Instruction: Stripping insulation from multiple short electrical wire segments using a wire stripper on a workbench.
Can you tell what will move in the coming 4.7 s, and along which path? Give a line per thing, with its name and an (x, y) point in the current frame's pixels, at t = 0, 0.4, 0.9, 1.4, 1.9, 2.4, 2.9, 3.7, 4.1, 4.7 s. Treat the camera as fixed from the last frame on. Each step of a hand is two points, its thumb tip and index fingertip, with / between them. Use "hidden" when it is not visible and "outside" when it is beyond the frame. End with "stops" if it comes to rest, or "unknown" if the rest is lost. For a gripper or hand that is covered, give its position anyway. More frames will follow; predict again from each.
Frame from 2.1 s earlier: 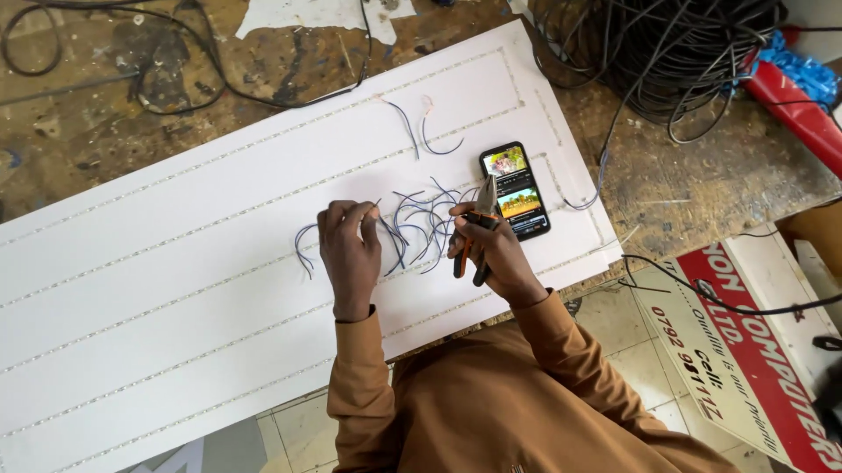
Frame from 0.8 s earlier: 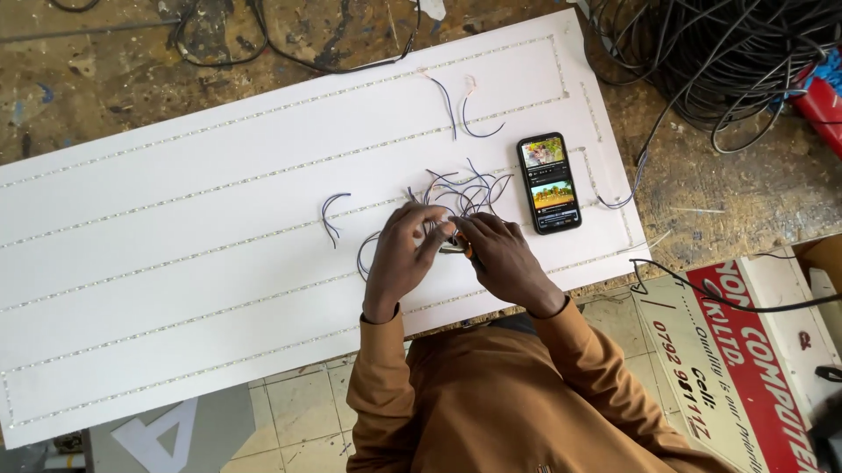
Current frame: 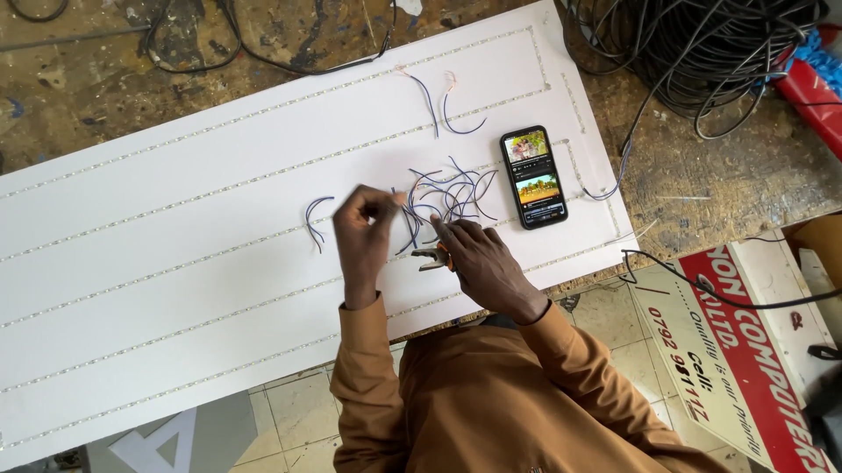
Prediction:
orange and black pliers: (442, 258) (450, 257) (512, 212) (510, 201) (499, 209) (497, 221) (504, 224) (500, 214) (513, 207) (555, 186)
tiny dark wire offcut: (393, 193) (382, 134) (379, 123) stops
thin dark wire segment: hidden hidden hidden hidden hidden hidden hidden (412, 191) (449, 199) (500, 182)
left hand: (405, 195)/(395, 203) (395, 175)/(376, 151) (393, 211)/(389, 196) (402, 218)/(399, 206) (410, 217)/(410, 211) (424, 223)/(441, 223) (429, 231)/(439, 235) (391, 176)/(395, 172) (439, 179)/(443, 176) (512, 173)/(512, 167)
right hand: (459, 261)/(433, 221) (455, 262)/(438, 222) (480, 214)/(491, 189) (489, 229)/(497, 187) (490, 209)/(482, 196) (485, 225)/(480, 210) (490, 227)/(486, 211) (481, 225)/(481, 213) (490, 212)/(486, 204) (517, 195)/(520, 185)

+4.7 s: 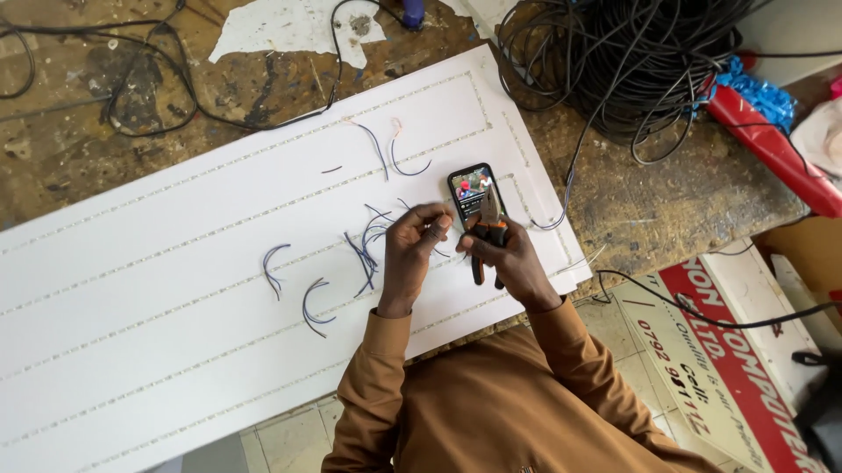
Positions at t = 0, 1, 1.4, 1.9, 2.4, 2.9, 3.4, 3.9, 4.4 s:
orange and black pliers: (488, 227) (546, 172) (495, 214) (477, 237) (512, 177) (503, 175) (557, 165) (585, 133) (508, 214)
curved blue wire with frayed copper end: (400, 171) (431, 143) (446, 202) (437, 234) (366, 139) (375, 130) (448, 83) hidden hidden
blue wire with frayed copper end: (379, 147) (379, 147) (379, 147) (379, 147) (379, 147) (395, 133) (456, 76) hidden hidden
thin dark wire segment: (443, 223) (461, 114) stops
left hand: (448, 217)/(449, 210) (445, 162)/(444, 160) (442, 205)/(444, 199) (433, 240)/(436, 239) (384, 163)/(387, 160) (386, 164)/(389, 147) (439, 109)/(439, 96) (504, 87)/(498, 66) (399, 233)/(405, 222)
right hand: (452, 239)/(458, 227) (526, 176)/(520, 163) (460, 231)/(461, 211) (445, 250)/(445, 236) (481, 187)/(478, 170) (476, 187)/(476, 173) (530, 168)/(531, 153) (558, 138)/(559, 126) (482, 212)/(480, 200)

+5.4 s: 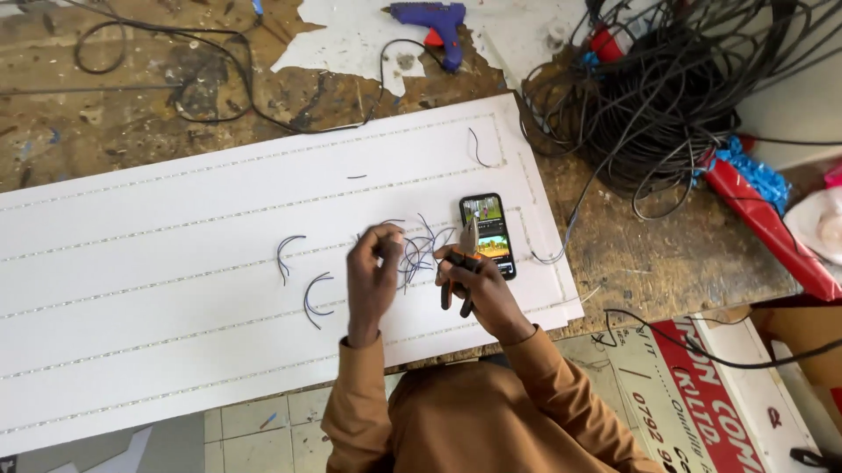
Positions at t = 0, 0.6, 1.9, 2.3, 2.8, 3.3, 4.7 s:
orange and black pliers: (464, 259) (461, 265) (456, 264) (438, 270) (433, 270) (438, 267) (428, 280)
blue wire segment: hidden (434, 271) (424, 258) (381, 253) (387, 235) (349, 231) (407, 245)
left hand: (396, 240)/(403, 237) (447, 265)/(454, 264) (405, 251)/(390, 252) (415, 258)/(423, 256) (403, 238)/(413, 242) (365, 236)/(371, 235) (397, 242)/(398, 241)
right hand: (441, 266)/(434, 256) (445, 256)/(449, 242) (434, 267)/(440, 263) (416, 281)/(416, 271) (422, 279)/(425, 276) (420, 264)/(426, 256) (413, 278)/(412, 265)

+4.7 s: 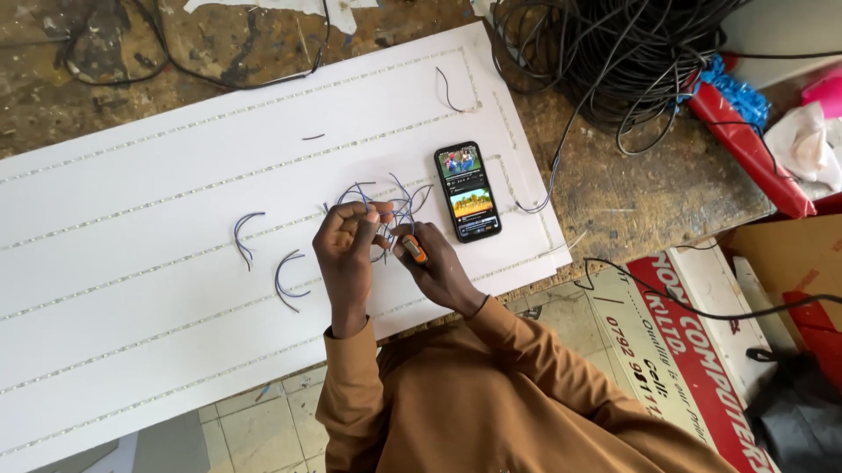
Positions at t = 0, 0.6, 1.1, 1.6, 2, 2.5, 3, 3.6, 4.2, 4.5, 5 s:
orange and black pliers: (413, 248) (432, 239) (426, 226) (419, 225) (426, 225) (401, 247) (392, 229) (401, 232) (424, 235) (428, 232) (437, 225)
blue wire segment: (387, 214) (398, 216) (403, 201) (403, 215) (406, 214) (336, 243) (347, 182) (313, 186) (352, 181) (390, 131) (421, 58)
left hand: (376, 212)/(377, 211) (390, 212)/(396, 207) (408, 206)/(411, 203) (407, 217)/(413, 220) (406, 212)/(398, 229) (354, 237)/(366, 233) (354, 183)/(363, 198) (321, 190)/(339, 195) (353, 184)/(362, 182) (398, 134)/(401, 131) (389, 174)/(378, 172)
right hand: (396, 248)/(394, 233) (416, 252)/(407, 225) (414, 243)/(406, 218) (413, 241)/(406, 219) (415, 234)/(412, 221) (390, 263)/(387, 249) (388, 244)/(383, 230) (380, 237)/(377, 226) (414, 259)/(395, 221) (418, 258)/(398, 222) (420, 234)/(404, 216)

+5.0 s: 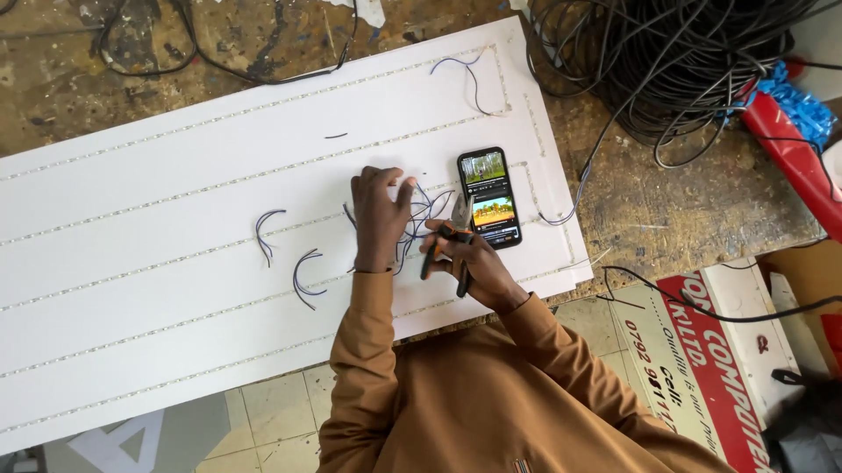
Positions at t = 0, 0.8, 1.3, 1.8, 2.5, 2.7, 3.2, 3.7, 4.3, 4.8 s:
orange and black pliers: (457, 234) (451, 241) (446, 233) (453, 233) (473, 255) (460, 246) (445, 244) (432, 244) (404, 239) (437, 232)
blue wire segment: hidden (408, 231) (414, 224) (441, 232) (493, 226) (472, 242) (480, 241) (366, 236) (330, 213) (348, 192)
left hand: (411, 179)/(400, 175) (384, 198)/(385, 199) (401, 212)/(402, 203) (438, 237)/(442, 231) (458, 268)/(459, 269) (443, 251)/(448, 254) (425, 247)/(432, 265) (386, 242)/(402, 228) (348, 215)/(374, 227) (362, 216)/(370, 231)
right hand: (438, 243)/(424, 221) (429, 257)/(419, 236) (429, 252)/(416, 233) (428, 235)/(424, 226) (454, 259)/(460, 223) (446, 237)/(452, 226) (440, 240)/(441, 228) (411, 252)/(409, 242) (384, 248)/(387, 245) (416, 236)/(412, 223)

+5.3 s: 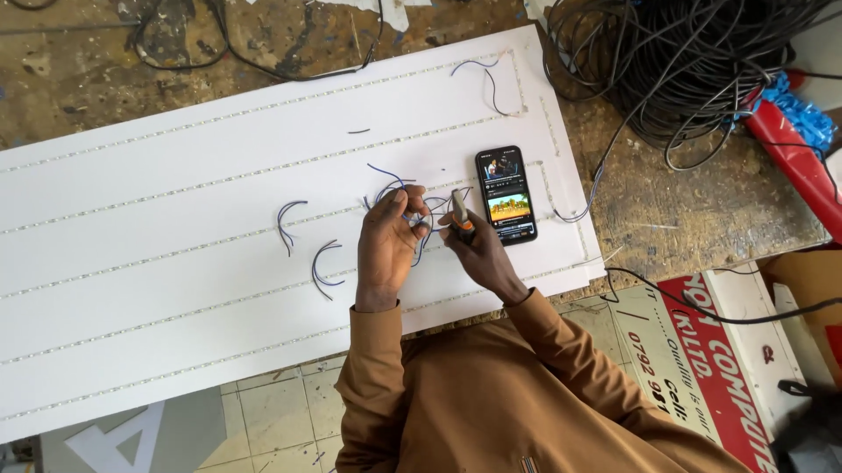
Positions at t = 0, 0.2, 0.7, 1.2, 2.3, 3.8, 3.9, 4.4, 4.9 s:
orange and black pliers: (462, 221) (471, 220) (452, 215) (446, 212) (464, 215) (483, 225) (482, 227) (491, 234) (582, 202)
blue wire segment: (387, 173) (391, 177) (427, 204) (422, 212) (433, 200) (422, 170) (435, 158) (503, 52) (514, 56)
left hand: (402, 197)/(418, 186) (406, 196)/(424, 192) (430, 211)/(439, 218) (427, 228)/(425, 229) (402, 204)/(385, 198) (426, 172)/(435, 171) (442, 158)/(447, 161) (460, 141)/(454, 112) (412, 201)/(417, 190)
right hand: (443, 235)/(440, 225) (449, 228)/(442, 212) (434, 227)/(432, 204) (446, 227)/(442, 213) (440, 231)/(441, 226) (458, 224)/(453, 216) (456, 234)/(449, 222) (467, 250)/(462, 230) (556, 216)/(572, 167)

